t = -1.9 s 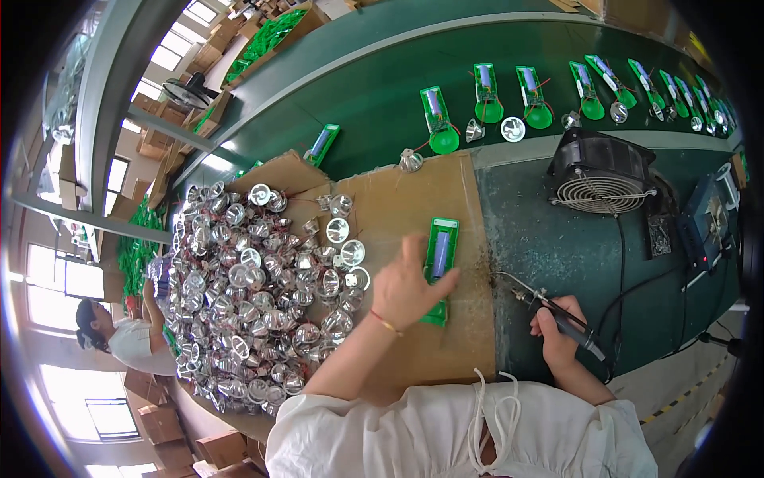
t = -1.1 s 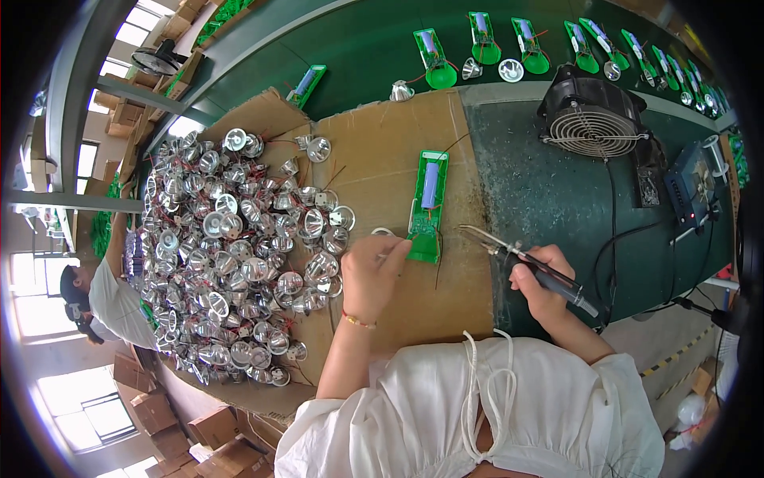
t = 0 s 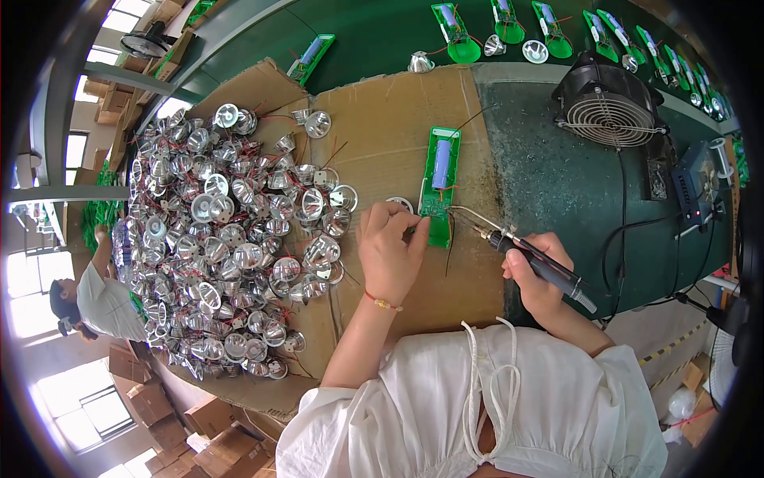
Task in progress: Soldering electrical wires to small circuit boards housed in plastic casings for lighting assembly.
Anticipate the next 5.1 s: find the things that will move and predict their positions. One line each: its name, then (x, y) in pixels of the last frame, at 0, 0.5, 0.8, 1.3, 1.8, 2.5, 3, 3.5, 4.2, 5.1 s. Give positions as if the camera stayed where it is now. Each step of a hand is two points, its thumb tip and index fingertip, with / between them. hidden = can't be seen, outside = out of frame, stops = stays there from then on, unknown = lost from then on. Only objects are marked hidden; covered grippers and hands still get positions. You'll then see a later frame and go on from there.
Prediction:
soldering iron: (540, 264) (548, 261) (543, 263) (525, 249) (536, 256) (540, 256) (557, 251) (550, 249) (568, 246) (565, 262)
green casing with battery and circuit board: (310, 59) (310, 59) (310, 59) (310, 59) (310, 59) (310, 59) (310, 59) (310, 59) (445, 187) (437, 195)
silver reflector with wires: (399, 209) (398, 251) (365, 210) (366, 207) (366, 207) (366, 207) (388, 131) (412, 55) stops
left hand: (424, 220)/(417, 222) (381, 219)/(375, 214) (409, 220)/(402, 221) (418, 220)/(413, 223) (418, 219)/(413, 224) (420, 220)/(413, 224) (426, 222)/(414, 217) (377, 42)/(341, 21) (448, 215)/(403, 164) (328, 169)/(328, 169)
right hand: (512, 251)/(521, 246) (518, 246)/(526, 244) (515, 250)/(523, 247) (493, 239)/(501, 237) (505, 241)/(511, 239) (511, 242)/(518, 238) (534, 236)/(538, 234) (523, 231)/(529, 232) (541, 222)/(544, 225) (537, 240)/(541, 242)

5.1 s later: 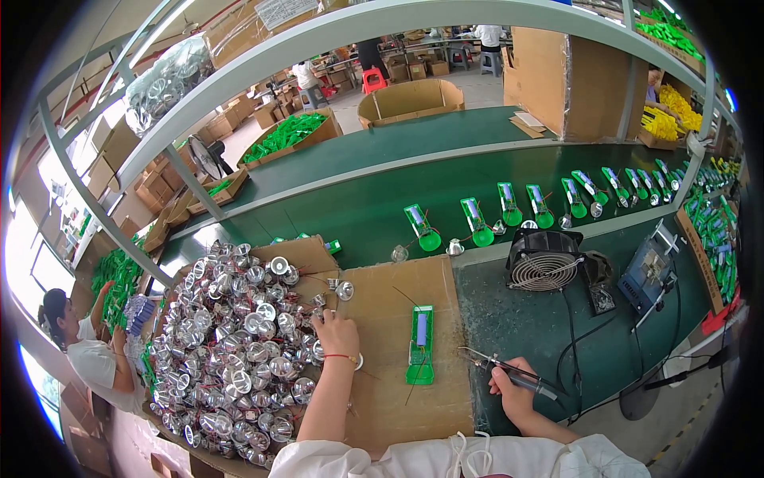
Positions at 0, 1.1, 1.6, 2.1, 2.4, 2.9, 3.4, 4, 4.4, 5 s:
soldering iron: (522, 379) (510, 383) (494, 384) (494, 384) (494, 381) (489, 379) (501, 378) (504, 373) (503, 373) (516, 364)
green casing with battery and circuit board: (420, 344) (420, 344) (420, 344) (420, 344) (420, 344) (420, 344) (420, 339) (402, 227) (420, 220) (420, 220)
green casing with battery and circuit board: (331, 249) (331, 249) (331, 249) (331, 249) (331, 249) (331, 249) (331, 249) (331, 249) (352, 243) (407, 313)
silver reflector with wires: (355, 361) (353, 359) (354, 362) (354, 359) (354, 358) (359, 353) (366, 350) (403, 259) (405, 245) (405, 245)
left hand: (344, 323)/(343, 324) (396, 363)/(394, 366) (407, 372)/(405, 374) (410, 371)/(406, 373) (409, 370)/(406, 373) (410, 370)/(407, 373) (408, 368)/(404, 370) (384, 247)/(382, 250) (339, 254)/(339, 247) (414, 309)/(396, 304)
right hand: (496, 367)/(501, 369) (485, 377)/(491, 371) (465, 380)/(474, 378) (469, 379)/(477, 376) (470, 376)/(477, 373) (464, 375)/(471, 373) (480, 371)/(487, 369) (480, 366)/(487, 365) (479, 365)/(486, 365) (496, 350)/(501, 352)

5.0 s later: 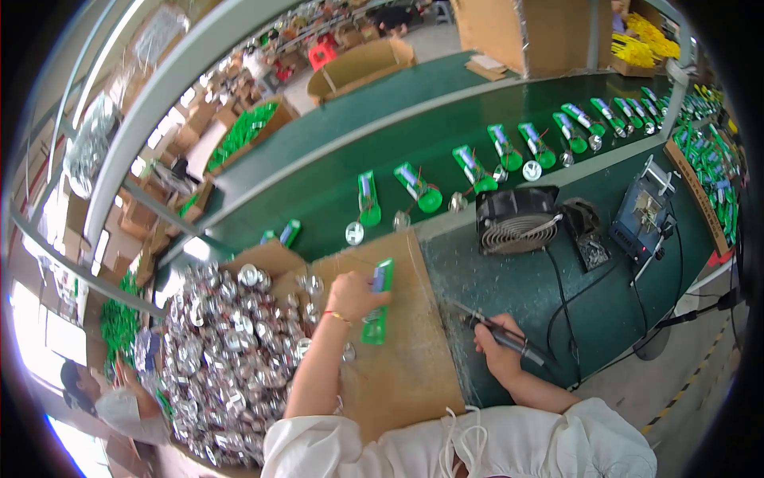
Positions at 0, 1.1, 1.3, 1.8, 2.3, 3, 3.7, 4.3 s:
soldering iron: (504, 337) (485, 353) (490, 352) (489, 351) (499, 353) (483, 348) (501, 343) (505, 332)
green casing with battery and circuit board: (378, 300) (407, 316) (407, 316) (407, 316) (407, 316) (407, 316) (407, 312) (366, 222)
silver reflector with wires: hidden (399, 363) (402, 369) (407, 371) (404, 370) (406, 369) (386, 308) (372, 264)
left hand: (388, 292)/(371, 288) (401, 343)/(399, 345) (404, 342)/(401, 342) (411, 340)/(407, 344) (408, 345)/(401, 341) (409, 342)/(404, 347) (408, 339)/(402, 346) (363, 238)/(358, 248)
right hand: (479, 325)/(486, 326) (460, 350)/(468, 344) (461, 349)/(468, 344) (461, 348)/(468, 344) (472, 346)/(480, 343) (458, 342)/(465, 341) (477, 333)/(484, 332) (480, 322)/(486, 322)

